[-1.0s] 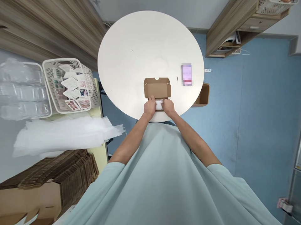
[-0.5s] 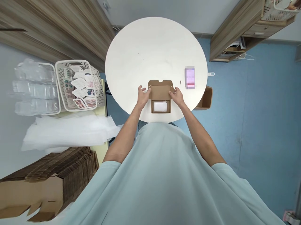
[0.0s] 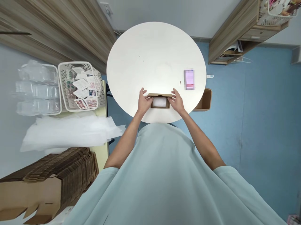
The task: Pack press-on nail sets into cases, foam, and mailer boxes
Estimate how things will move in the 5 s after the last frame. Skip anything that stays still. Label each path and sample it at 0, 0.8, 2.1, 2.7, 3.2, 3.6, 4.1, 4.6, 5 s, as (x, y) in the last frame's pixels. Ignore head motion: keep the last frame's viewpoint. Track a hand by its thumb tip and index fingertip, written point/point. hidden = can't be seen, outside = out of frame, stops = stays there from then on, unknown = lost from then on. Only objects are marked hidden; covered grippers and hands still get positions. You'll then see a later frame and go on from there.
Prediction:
brown cardboard mailer box: (160, 101) (160, 104) (161, 108) (161, 107) (166, 111) (165, 109) (165, 110) (167, 114) (169, 118)
left hand: (153, 98)/(144, 86) (153, 107)/(150, 97) (152, 117)/(155, 112) (153, 115)/(153, 110) (156, 112)/(154, 110) (156, 111)/(155, 106) (158, 112)/(156, 108) (160, 120)/(156, 115) (165, 123)/(161, 120)
right hand: (168, 97)/(172, 87) (169, 108)/(168, 98) (171, 116)/(169, 113) (171, 113)/(169, 109) (176, 108)/(175, 113) (175, 108)/(174, 105) (175, 108)/(173, 105) (176, 115)/(175, 112) (177, 122)/(176, 119)

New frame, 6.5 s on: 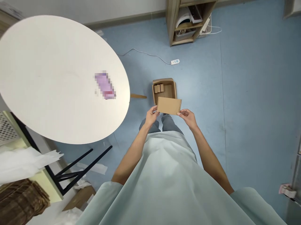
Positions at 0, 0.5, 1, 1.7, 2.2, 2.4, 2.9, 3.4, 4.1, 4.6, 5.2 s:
brown cardboard mailer box: (169, 106) (168, 91) (165, 87) (165, 87) (165, 87) (165, 87) (165, 87) (165, 87) hidden hidden hidden
left hand: (160, 110)/(159, 107) (167, 96)/(167, 94) (165, 92)/(166, 91) (160, 91)/(161, 90) (163, 93)/(163, 92) (162, 96)/(161, 94) (126, 135)/(130, 123) (57, 212)/(69, 191) outside outside outside
right hand: (177, 113)/(180, 112) (169, 98)/(173, 97) (166, 92)/(167, 91) (165, 93)/(164, 92) (171, 99)/(170, 98) (172, 100)/(171, 99) (153, 124)/(153, 119) (93, 187)/(98, 175) (3, 206)/(16, 195) outside outside

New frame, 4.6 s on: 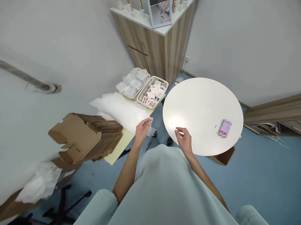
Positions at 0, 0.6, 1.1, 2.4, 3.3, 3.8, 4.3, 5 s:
card of press-on nails: hidden hidden (149, 100) (192, 117) (185, 119) (181, 116) (182, 118) (182, 119)
left hand: (151, 122)/(150, 119) (150, 101)/(151, 100) (149, 99)/(149, 100) (190, 120)/(185, 120) (179, 118)/(180, 117) (180, 121)/(180, 116) (179, 121)/(177, 113) (178, 115)/(182, 118)
right hand: (176, 130)/(175, 129) (170, 120)/(171, 120) (167, 118)/(168, 118) (199, 115)/(195, 116) (193, 116)/(190, 121) (189, 115)/(187, 118) (189, 116)/(187, 121) (191, 119)/(188, 121)

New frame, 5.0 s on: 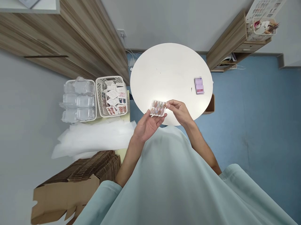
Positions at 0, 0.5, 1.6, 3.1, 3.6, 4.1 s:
card of press-on nails: (158, 108) (158, 107) (162, 104) (170, 105) (160, 111) (151, 110)
left hand: (151, 107)/(158, 107) (161, 113)/(153, 107) (158, 107)/(149, 97) (185, 106)/(173, 97) (162, 110)/(166, 108) (128, 111)/(131, 109)
right hand: (166, 104)/(165, 106) (160, 104)/(161, 98) (168, 106)/(168, 107) (186, 105)/(184, 111) (164, 117)/(162, 100) (147, 114)/(144, 102)

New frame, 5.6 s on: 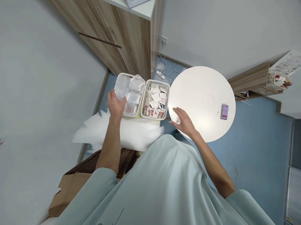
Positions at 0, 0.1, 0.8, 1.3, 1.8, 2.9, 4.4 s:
clear hinged plastic case: (118, 99) (116, 98) (203, 122) (225, 127) (229, 135) (224, 130) (177, 129)
left hand: (127, 96)/(116, 89) (126, 95)/(112, 87) (211, 131)/(200, 106) (226, 134)/(228, 118) (230, 142)/(233, 128) (226, 140)/(219, 124) (176, 129)/(169, 124)
right hand: (170, 122)/(171, 108) (169, 122)/(171, 108) (201, 132)/(199, 112) (223, 135)/(225, 118) (225, 144)/(225, 125) (229, 136)/(224, 129) (182, 121)/(182, 116)

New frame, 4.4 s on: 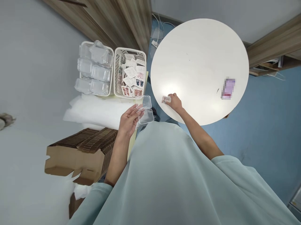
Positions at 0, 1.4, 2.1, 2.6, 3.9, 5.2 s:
card of press-on nails: (166, 99) (193, 114) (190, 116) (188, 119) (187, 119) (165, 102)
clear hinged plastic case: (146, 111) (187, 108) (190, 111) (190, 112) (187, 118) (165, 102)
left hand: (142, 111)/(137, 105) (185, 107)/(183, 101) (189, 108)/(187, 101) (188, 111)/(186, 104) (186, 115)/(186, 108) (161, 104)/(160, 101)
right hand: (167, 102)/(168, 96) (198, 114)/(198, 111) (194, 114)/(193, 111) (204, 105)/(199, 104) (191, 126)/(191, 124) (168, 105)/(167, 108)

